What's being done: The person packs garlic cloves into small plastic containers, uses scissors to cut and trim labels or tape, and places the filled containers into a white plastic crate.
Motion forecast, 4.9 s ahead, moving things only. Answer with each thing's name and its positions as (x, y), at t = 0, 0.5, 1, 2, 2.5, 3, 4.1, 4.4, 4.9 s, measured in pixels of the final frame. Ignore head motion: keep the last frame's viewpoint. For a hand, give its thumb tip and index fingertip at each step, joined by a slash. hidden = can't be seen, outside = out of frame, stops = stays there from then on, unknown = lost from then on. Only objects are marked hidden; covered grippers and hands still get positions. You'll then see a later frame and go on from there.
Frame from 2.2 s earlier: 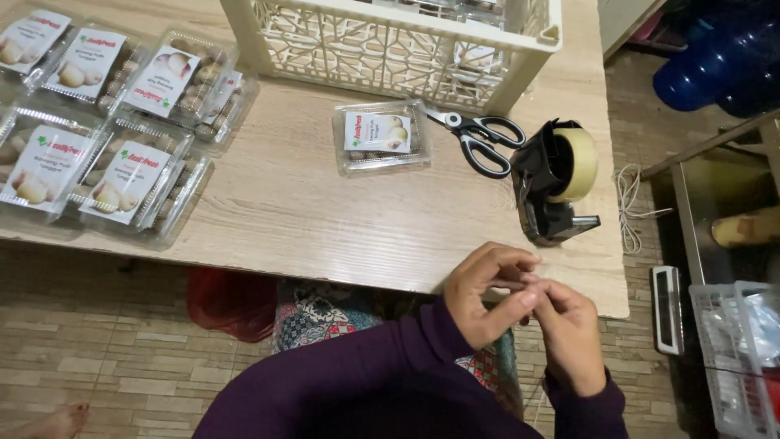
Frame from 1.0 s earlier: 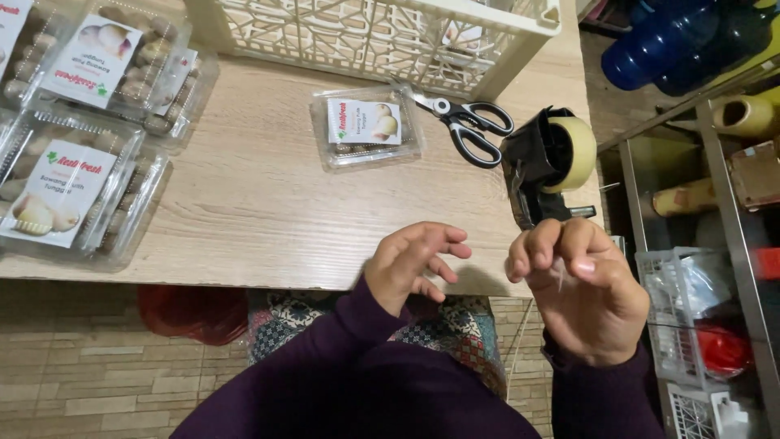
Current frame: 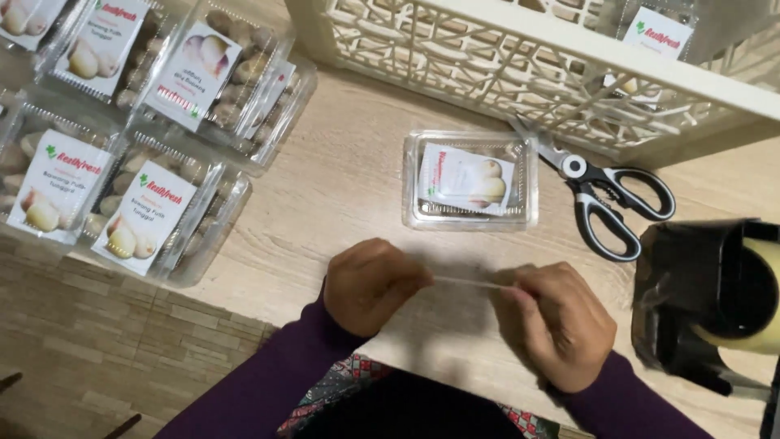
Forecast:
strip of clear tape: (470, 283) (466, 276) (465, 247) (465, 234) (467, 232) (465, 228) (446, 215) hidden hidden
left hand: (422, 275)/(424, 279) (420, 271)/(424, 266) (421, 242)/(392, 213) (421, 232)/(392, 196) (425, 230)/(396, 197) (422, 227)/(393, 198) (421, 211)/(393, 185) (413, 198)/(388, 167) (483, 235)/(493, 160)
right hand: (520, 287)/(520, 275) (525, 281)/(514, 284) (512, 248)/(553, 231) (517, 231)/(558, 231) (518, 230)/(558, 232) (515, 227)/(550, 224) (472, 216)/(488, 164) (476, 216)/(489, 166) (485, 219)/(491, 172)

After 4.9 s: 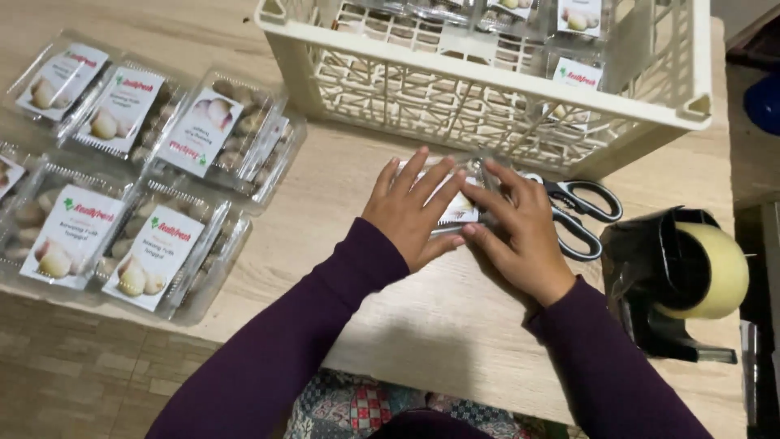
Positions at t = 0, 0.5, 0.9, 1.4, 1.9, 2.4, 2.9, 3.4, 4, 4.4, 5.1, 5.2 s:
clear plastic garlic container with label: (448, 195) (451, 203) (450, 199) (452, 198) (453, 194) (460, 200) (446, 203) (421, 201) (421, 193) (421, 180) stops
black and white scissors: (557, 199) (557, 199) (557, 199) (557, 199) (557, 199) (557, 199) (557, 199) (541, 198) (508, 223) (529, 193) (508, 189) (508, 188)
left hand: (465, 246)/(463, 180) (459, 252)/(466, 183) (451, 243)/(464, 181) (430, 245)/(461, 185) (417, 236)/(458, 185) (431, 256)/(462, 185) (452, 195)/(423, 168) (418, 197)/(422, 163) (426, 182)/(413, 162) (421, 160)/(409, 140) (428, 164)/(410, 151) (428, 165)/(413, 153)
right hand: (465, 232)/(463, 191) (486, 228)/(480, 206) (447, 239)/(457, 234) (467, 226)/(480, 235) (461, 222)/(475, 231) (546, 220)/(540, 211) (498, 203)/(497, 214) (565, 231)/(556, 187) (531, 259)/(532, 222) (524, 244)/(526, 194) (508, 225)/(498, 187) (508, 224)/(498, 187)

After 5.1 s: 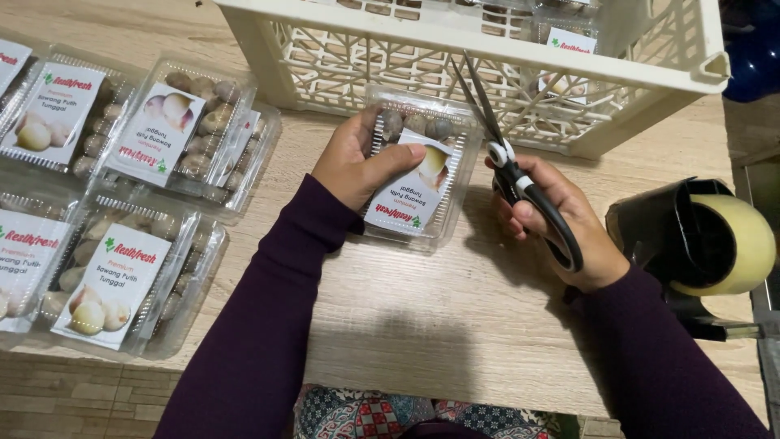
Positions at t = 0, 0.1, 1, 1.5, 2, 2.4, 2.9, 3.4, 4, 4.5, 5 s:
clear plastic garlic container with label: (414, 171) (414, 171) (399, 180) (380, 129) (349, 109) (394, 143) (285, 156) (295, 159) outside outside outside
black and white scissors: (509, 171) (510, 170) (499, 180) (534, 156) (500, 178) (513, 143) (487, 174) (492, 183) stops
left hand: (421, 148)/(398, 136) (420, 150)/(402, 138) (405, 157)/(397, 137) (374, 110)/(348, 106) (332, 92)/(319, 87) (403, 112)/(374, 105) (304, 115)/(281, 109) (314, 127)/(298, 119) outside outside outside
right hand: (515, 212)/(498, 169) (514, 210)/(498, 169) (507, 223)/(494, 185) (543, 203)/(510, 155) (499, 223)/(480, 169) (492, 173)/(509, 122) (502, 209)/(504, 170) outside (321, 130)/(349, 165) (310, 125)/(334, 149) (315, 130)/(335, 153)

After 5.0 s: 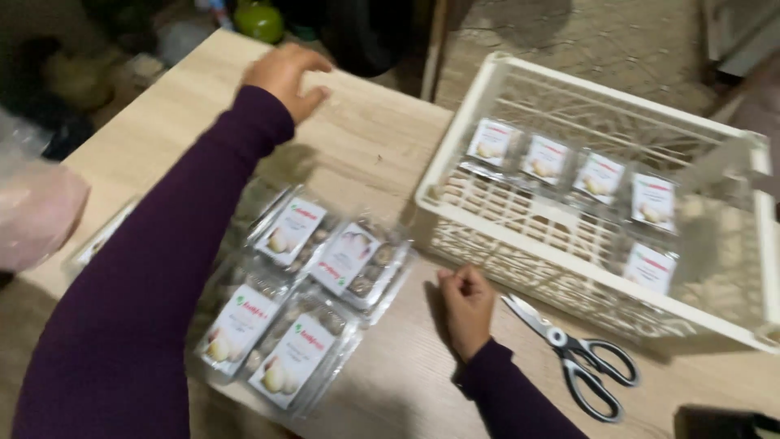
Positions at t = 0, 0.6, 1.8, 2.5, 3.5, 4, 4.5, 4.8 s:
clear plastic garlic container with label: (211, 180) (226, 190) stops
clear plastic garlic container with label: (544, 162) (551, 163) (537, 148) (598, 165) (592, 289) (602, 306) (567, 300) (538, 321)
left hand: (325, 93)/(328, 73) (523, 209)/(560, 151) (533, 148)/(528, 142) (561, 222)/(569, 157) (584, 303)/(565, 271) (581, 316)/(566, 277) (611, 341)/(555, 254) (558, 346)/(557, 311)
right hand: (445, 273)/(457, 295) (443, 280)/(449, 283) (443, 272)/(465, 294) (449, 272)/(448, 276) (650, 271)/(664, 242) (683, 284)/(692, 288) (610, 296)/(613, 296) (568, 341)/(564, 338)

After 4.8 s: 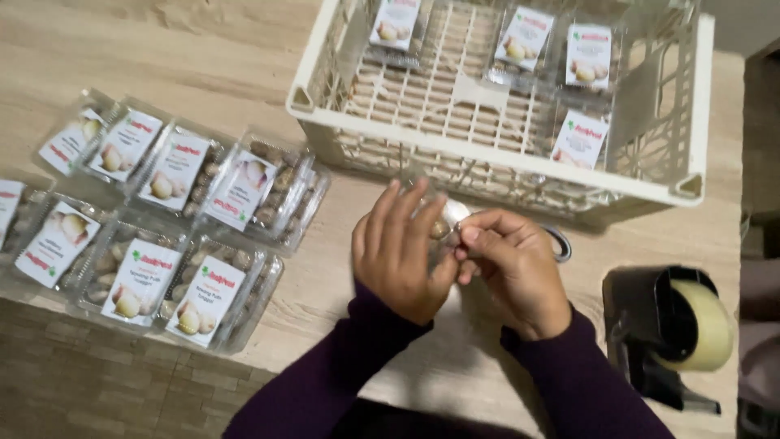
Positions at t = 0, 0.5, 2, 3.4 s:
clear plastic garlic container with label: (427, 217) (413, 227) (436, 222) (437, 249)
left hand: (451, 240)/(440, 202) (460, 243)/(449, 260) (471, 255)/(477, 252) (489, 325)/(494, 296)
right hand: (466, 231)/(463, 229) (477, 234)/(475, 232) (508, 221)/(503, 220) (572, 235)/(577, 234)

